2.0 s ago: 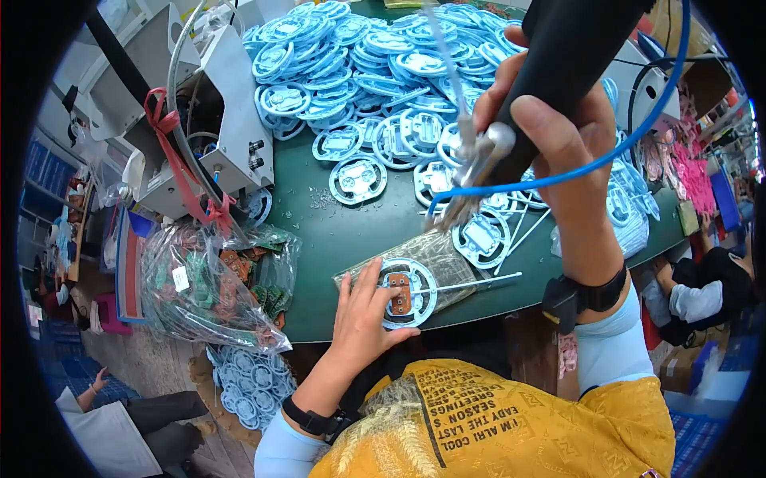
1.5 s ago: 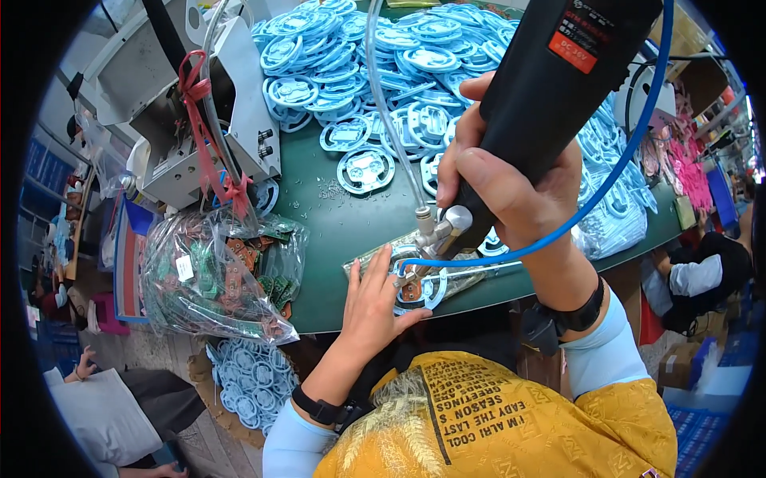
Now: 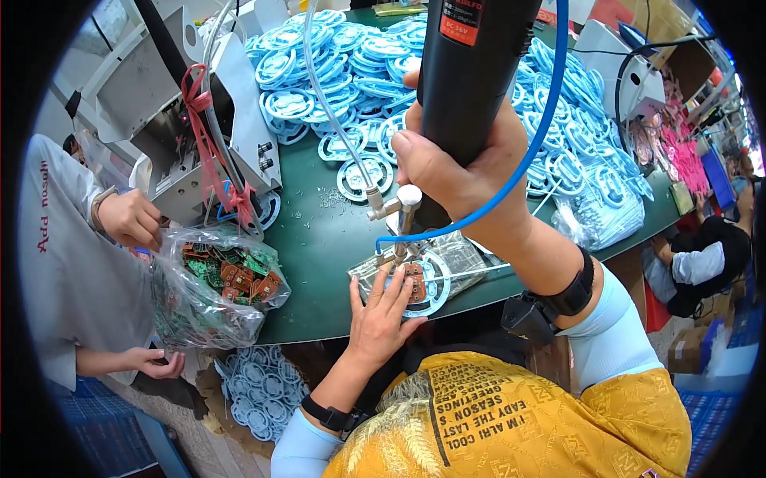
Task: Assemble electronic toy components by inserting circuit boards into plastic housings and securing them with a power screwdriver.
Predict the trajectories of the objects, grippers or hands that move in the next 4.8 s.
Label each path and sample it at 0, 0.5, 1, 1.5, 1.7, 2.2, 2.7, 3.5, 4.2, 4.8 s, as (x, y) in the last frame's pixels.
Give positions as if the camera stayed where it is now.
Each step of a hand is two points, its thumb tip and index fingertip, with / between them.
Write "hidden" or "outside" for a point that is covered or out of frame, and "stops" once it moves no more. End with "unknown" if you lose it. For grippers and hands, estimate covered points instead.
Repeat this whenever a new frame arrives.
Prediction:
black power screwdriver with blue hose: (458, 102) (431, 115) (507, 122) (509, 151) (501, 179) (518, 147) (522, 153) (547, 78) (570, 51) (570, 51)
light blue round housing with circuit board and rod: (418, 284) (417, 282) (418, 282) (415, 282) (417, 284) (420, 280) (418, 282) (416, 273) (346, 283) (356, 305)
left hand: (419, 322)/(410, 281) (419, 320)/(410, 279) (418, 311)/(414, 286) (417, 312)/(414, 286) (420, 310)/(414, 282) (419, 309)/(411, 278) (421, 310)/(411, 279) (426, 311)/(404, 264) (323, 289)/(340, 279) (355, 324)/(350, 301)
right hand: (391, 149)/(413, 95) (377, 178)/(394, 116) (415, 190)/(435, 115) (430, 208)/(435, 134) (413, 238)/(414, 157) (425, 208)/(450, 107) (442, 197)/(452, 130) (489, 90)/(512, 63) (483, 283)/(488, 260) (478, 243)/(477, 228)

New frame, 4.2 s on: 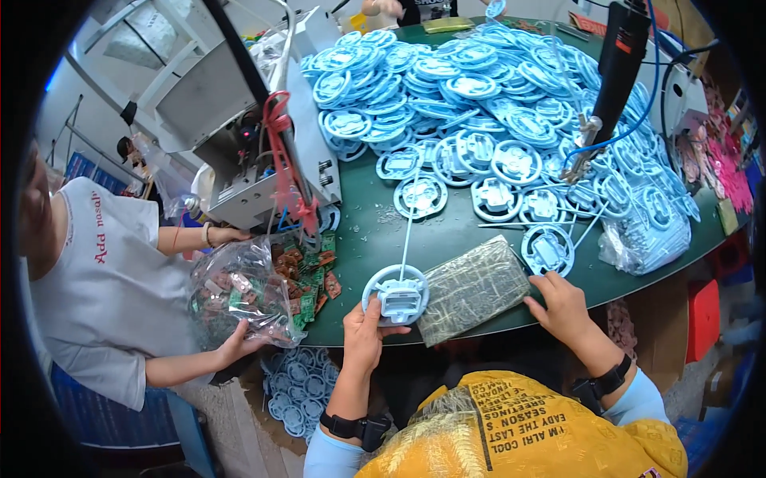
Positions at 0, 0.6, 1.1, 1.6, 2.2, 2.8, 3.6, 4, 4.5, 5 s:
light blue round housing with circuit board and rod: (396, 295) (403, 316) (375, 335) (392, 341) (437, 305) (443, 306) (445, 323) (452, 314) (453, 308) (455, 307)
light blue steering-wheel-shaped cover: (420, 196) (420, 196) (420, 196) (400, 219) (485, 279) (491, 263) (506, 251) (447, 304) stops
left hand: (374, 299)/(391, 291) (401, 334)/(398, 312) (381, 353)/(373, 334) (395, 361)/(393, 341) (437, 328)/(442, 306) (423, 313)/(409, 298) (424, 333)/(417, 314) (422, 308)/(432, 302) (425, 307)/(435, 299) (424, 306)/(435, 296)
right hand: (527, 303)/(533, 281) (524, 263)/(523, 248) (423, 208)/(406, 192) (418, 209)/(418, 210) (506, 256)/(501, 244) (526, 246)/(528, 233) (533, 224)/(525, 205) (453, 302)/(437, 252) (471, 337)/(444, 270) unknown

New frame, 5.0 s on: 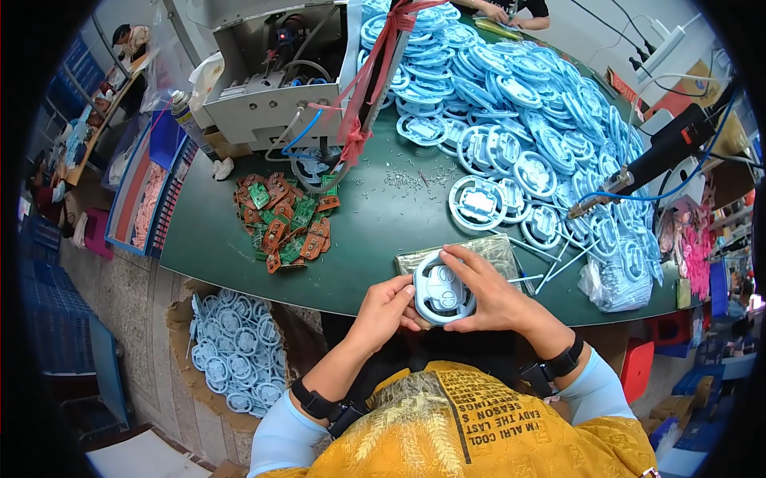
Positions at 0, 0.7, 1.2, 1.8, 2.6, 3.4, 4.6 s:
light blue round housing with circuit board and rod: (443, 294) (442, 295) (439, 295) (427, 299) (435, 313) (446, 287) (438, 322)
light blue steering-wheel-shaped cover: (445, 287) (443, 289) (439, 290) (427, 291) (435, 304) (443, 292) (440, 315)
left hand: (413, 285)/(423, 277) (411, 282)/(421, 276) (413, 283)/(414, 283) (400, 300)/(397, 292) (425, 309)/(430, 296) (420, 292)/(423, 265) (431, 323)/(441, 298)

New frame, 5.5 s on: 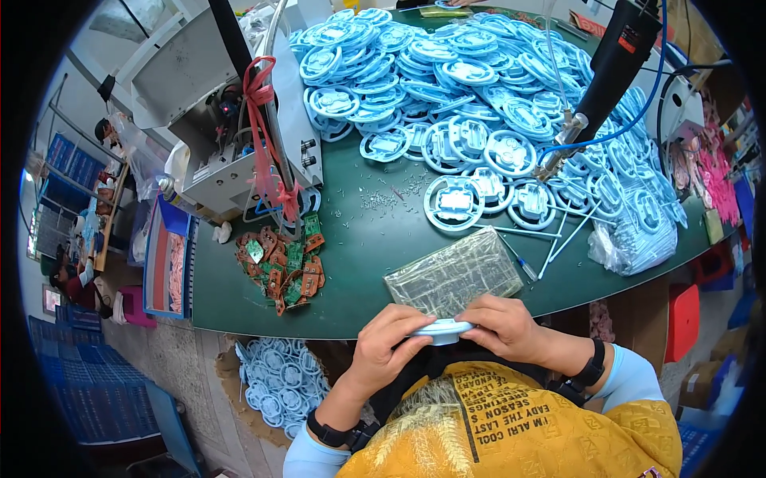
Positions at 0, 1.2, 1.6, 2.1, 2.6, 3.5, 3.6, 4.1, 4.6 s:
black power screwdriver with blue hose: (604, 84) (604, 84) (600, 86) (505, 152) (435, 187) (428, 176) (422, 175) (436, 177) (431, 178)
light blue round housing with circuit board and rod: (442, 333) (457, 295) (454, 290) (459, 293) (454, 291) (461, 293) stops
light blue steering-wheel-shaped cover: (442, 326) (457, 298) (454, 292) (460, 295) (454, 293) (461, 295) stops
left hand: (428, 337)/(429, 316) (445, 318)/(437, 287) (451, 324)/(443, 285) (459, 330)/(451, 290) (451, 324)/(444, 285) (455, 335)/(451, 288) stops
right hand: (463, 333)/(459, 320) (458, 270)/(458, 254) (607, 110)/(605, 70) (696, 172)/(536, 64) (558, 155)/(515, 67) (514, 118)/(492, 57) (507, 119)/(489, 64) (518, 121)/(505, 58) (504, 126)/(505, 68)

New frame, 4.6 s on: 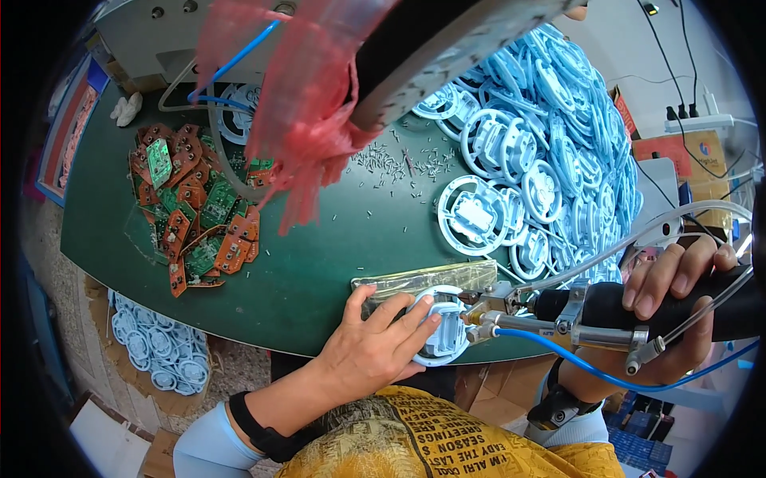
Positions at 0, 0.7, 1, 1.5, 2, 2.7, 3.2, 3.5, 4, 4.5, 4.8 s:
black power screwdriver with blue hose: (646, 307) (677, 313) (675, 320) (672, 325) (698, 349) (681, 373) (706, 341) (690, 333) (703, 350) (683, 388) (680, 394)
light blue round housing with circuit board and rod: (438, 325) (439, 326) (437, 325) (434, 322) (436, 319) (436, 321) (437, 318) (436, 311) (433, 301) stops
light blue steering-wheel-shaped cover: (438, 327) (439, 328) (437, 327) (434, 325) (436, 321) (435, 323) (436, 320) (435, 314) (432, 304) stops
right hand: (707, 309)/(719, 239) (733, 325)/(747, 254) (705, 323)/(715, 252) (689, 322)/(701, 260) (725, 356)/(747, 281) (621, 381)/(675, 318) (703, 337)/(723, 283) (674, 330)/(697, 276) (689, 347)/(716, 291) (644, 393)/(691, 320) (644, 393)/(689, 330)

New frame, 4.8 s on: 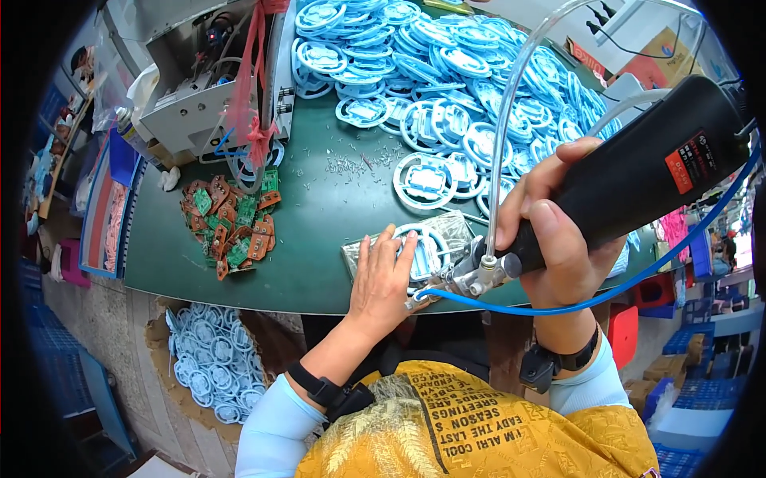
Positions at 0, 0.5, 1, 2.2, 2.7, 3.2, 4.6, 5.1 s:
black power screwdriver with blue hose: (604, 195) (603, 211) (640, 148) (635, 129) (625, 129) (619, 117) stops
light blue round housing with circuit board and rod: (418, 256) (418, 255) (408, 261) (409, 263) (372, 274) (360, 282) (409, 328) (402, 317)
light blue steering-wheel-shaped cover: (418, 258) (418, 257) (408, 264) (408, 266) (377, 265) (365, 274) (409, 319) (402, 312)
left hand: (431, 292)/(413, 234) (417, 283)/(412, 232) (428, 296)/(436, 249) (421, 301)/(434, 259) (362, 297)/(361, 259) (347, 294)/(351, 277) (377, 332)/(384, 310) (400, 324)/(403, 307)
right hand: (534, 206)/(557, 134) (509, 233)/(538, 173) (595, 137)/(605, 96) (600, 112)/(613, 83) (605, 148)/(623, 126) (594, 213)/(609, 195) (436, 331)/(430, 306) (414, 327)/(417, 313)

